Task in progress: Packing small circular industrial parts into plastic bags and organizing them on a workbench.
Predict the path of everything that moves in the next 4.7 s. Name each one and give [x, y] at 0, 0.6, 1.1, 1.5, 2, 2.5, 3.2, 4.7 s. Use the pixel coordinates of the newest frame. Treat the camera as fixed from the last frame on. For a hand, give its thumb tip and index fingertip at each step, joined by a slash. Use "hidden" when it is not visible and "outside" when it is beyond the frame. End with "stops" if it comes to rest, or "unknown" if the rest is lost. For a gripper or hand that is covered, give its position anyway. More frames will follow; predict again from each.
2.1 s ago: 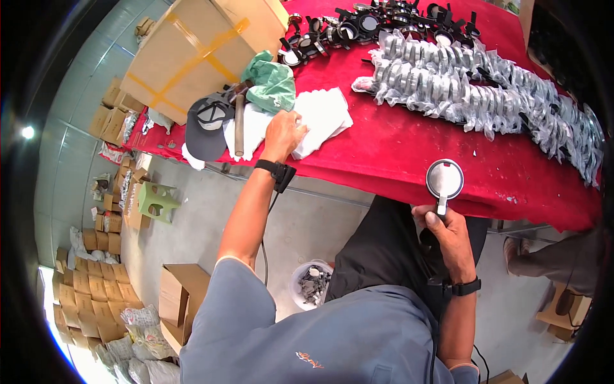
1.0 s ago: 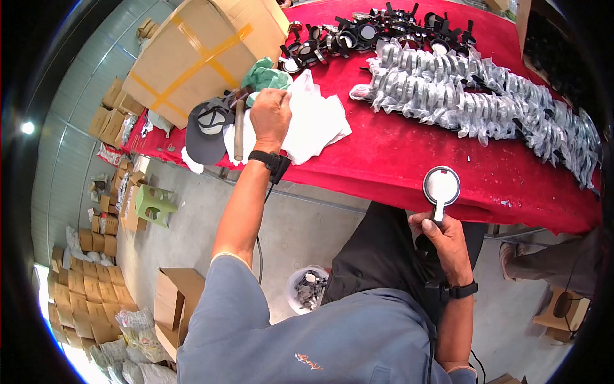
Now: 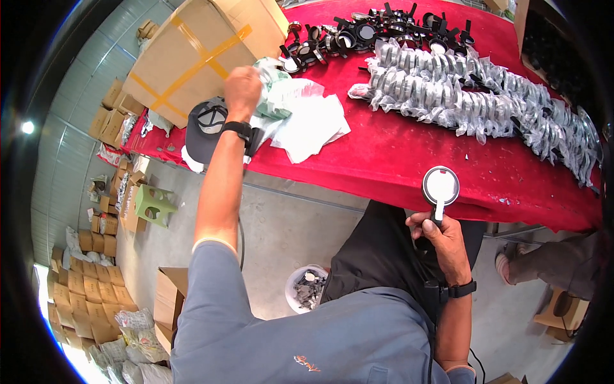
round metal lid with black handle: [440, 189] [468, 158] [482, 166] [475, 168] [473, 167] [497, 198] [452, 205] [376, 75]
clear plastic bag: [274, 86] [356, 107] [439, 181] [442, 185] [436, 190] [444, 184] [450, 190] [378, 82]
left hand: [255, 69]/[253, 70] [345, 104]/[356, 105] [422, 192]/[423, 186] [434, 199]/[432, 182] [427, 190]/[428, 194] [427, 183]/[420, 183] [434, 210]/[429, 205] [379, 111]/[362, 110]
right hand: [425, 222]/[413, 220] [440, 187]/[429, 185] [449, 188]/[446, 188] [441, 196]/[442, 196] [436, 200]/[439, 190] [473, 227]/[470, 239] [428, 234]/[433, 232] [415, 165]/[426, 143]

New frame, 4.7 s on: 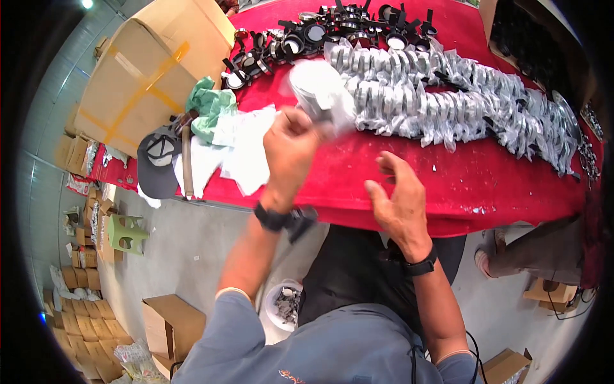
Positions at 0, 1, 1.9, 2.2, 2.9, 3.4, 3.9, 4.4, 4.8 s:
round metal lid with black handle: [318, 91] [323, 59] [324, 58] [324, 58] [324, 58] [324, 58] [324, 58] [324, 58] hidden
clear plastic bag: [322, 96] [320, 62] [312, 63] [312, 63] [312, 63] [312, 63] [312, 63] [312, 63] hidden
round metal lid with black handle: hidden hidden [259, 25] [225, 33] [390, 163] [426, 195] [433, 199] [450, 183] [480, 198]
clear plastic bag: hidden hidden [273, 108] [273, 108] [273, 108] [275, 102] [272, 98] [353, 147] [408, 209]
left hand: [328, 126]/[308, 128] [310, 74]/[309, 73] [248, 21]/[250, 22] [212, 33]/[215, 32] [370, 212]/[374, 203] [296, 124]/[289, 117] [258, 93]/[255, 95] [316, 121]/[340, 120] [382, 175]/[400, 180]
right hand: [374, 182]/[385, 156] [391, 178]/[395, 163] [391, 175]/[394, 164] [387, 173]/[390, 163] [377, 188]/[351, 182] [399, 225]/[389, 217] [405, 229]/[394, 222] [405, 218]/[404, 197] [444, 218]/[440, 201]

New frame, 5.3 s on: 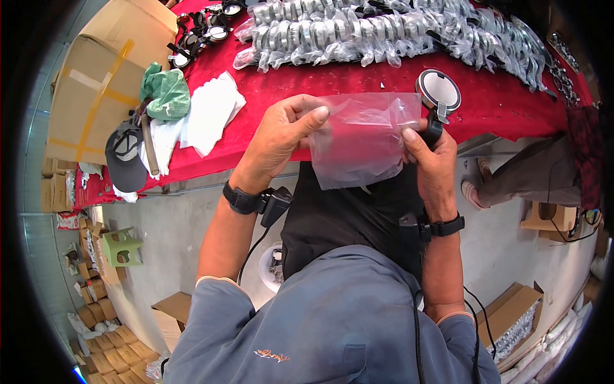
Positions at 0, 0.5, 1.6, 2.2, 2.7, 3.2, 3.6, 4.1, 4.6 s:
round metal lid with black handle: [438, 96] [423, 96] [440, 111] [392, 154] [380, 139] [380, 139] [398, 134] [364, 123] [225, 29]
clear plastic bag: [363, 137] [363, 164] [360, 127] [371, 108] [390, 124] [383, 131] [403, 137] [366, 131] [227, 30]
left hand: [313, 102]/[332, 109] [347, 148]/[349, 154] [334, 114]/[335, 118] [363, 125]/[362, 121] [370, 151]/[371, 145] [365, 148]/[362, 146] [383, 165]/[381, 165] [363, 169]/[343, 163] [224, 51]/[219, 48]
right hand: [406, 131]/[403, 129] [394, 143]/[395, 142] [399, 138]/[401, 133] [405, 182]/[397, 204] [364, 175]/[371, 182] [361, 174]/[361, 182] [375, 160]/[375, 155] [345, 167]/[340, 153] [384, 94]/[386, 83]

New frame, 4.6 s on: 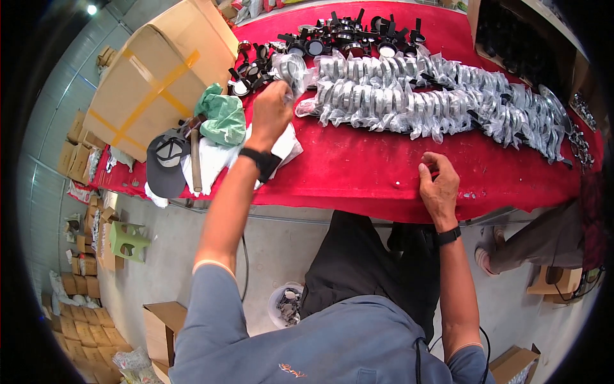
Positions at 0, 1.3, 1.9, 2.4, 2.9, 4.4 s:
round metal lid with black handle: [290, 73] [318, 76] hidden hidden hidden hidden
clear plastic bag: [293, 75] [310, 81] hidden hidden hidden hidden
round metal lid with black handle: hidden [247, 70] [275, 71] [382, 166] [421, 192] [422, 196]
clear plastic bag: hidden hidden hidden hidden [267, 146] [229, 105]
left hand: [290, 97]/[287, 93] [261, 83]/[259, 78] [274, 95]/[267, 96] [380, 217]/[379, 203] [258, 151]/[251, 148] [210, 95]/[208, 97]
right hand: [424, 166]/[427, 157] [418, 169]/[420, 168] [405, 163]/[405, 160] [389, 191]/[367, 189] [435, 219]/[409, 223] [420, 235]/[404, 240]

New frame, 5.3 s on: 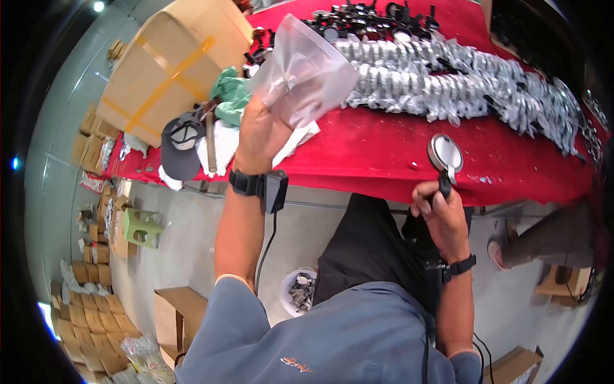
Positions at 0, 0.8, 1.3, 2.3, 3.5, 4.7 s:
round metal lid with black handle: [445, 157] [450, 138] [454, 143] [463, 150] [409, 174] [298, 40]
clear plastic bag: [305, 73] [407, 177] [406, 178] [409, 179] [409, 168] [298, 42]
left hand: [278, 80]/[297, 64] [343, 110]/[395, 149] [376, 165]/[377, 159] [393, 164]/[394, 168] [403, 200]/[418, 187] [293, 60]/[291, 56]
right hand: [438, 196]/[420, 193] [440, 183]/[434, 172] [446, 182]/[439, 168] [434, 174]/[436, 171] [403, 208]/[402, 212] [424, 152]/[426, 146]

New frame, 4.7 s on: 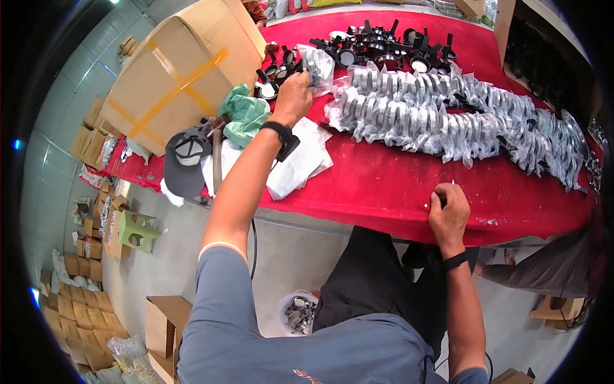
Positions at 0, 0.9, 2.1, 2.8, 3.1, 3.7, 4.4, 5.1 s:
round metal lid with black handle: [317, 67] [345, 82] hidden hidden hidden hidden hidden hidden
clear plastic bag: [317, 69] [335, 87] hidden hidden hidden hidden hidden hidden
round metal lid with black handle: hidden [306, 66] [410, 164] [426, 218] [433, 208] [478, 186] [470, 196] [464, 192]
clear plastic bag: hidden hidden hidden [298, 136] [294, 106] [422, 200] [427, 211] [428, 208]
left hand: [310, 88]/[307, 83] [306, 66]/[303, 59] [387, 202]/[385, 183] [293, 139]/[287, 139] [285, 116]/[286, 115] [369, 187]/[405, 199] [403, 200]/[400, 198] [419, 245]/[410, 222]
right hand: [436, 195]/[439, 189] [431, 199]/[435, 195] [404, 197]/[381, 193] [417, 247]/[404, 246] [424, 238]/[408, 236] [442, 211]/[442, 205] [450, 216]/[444, 217] [428, 217]/[431, 210]

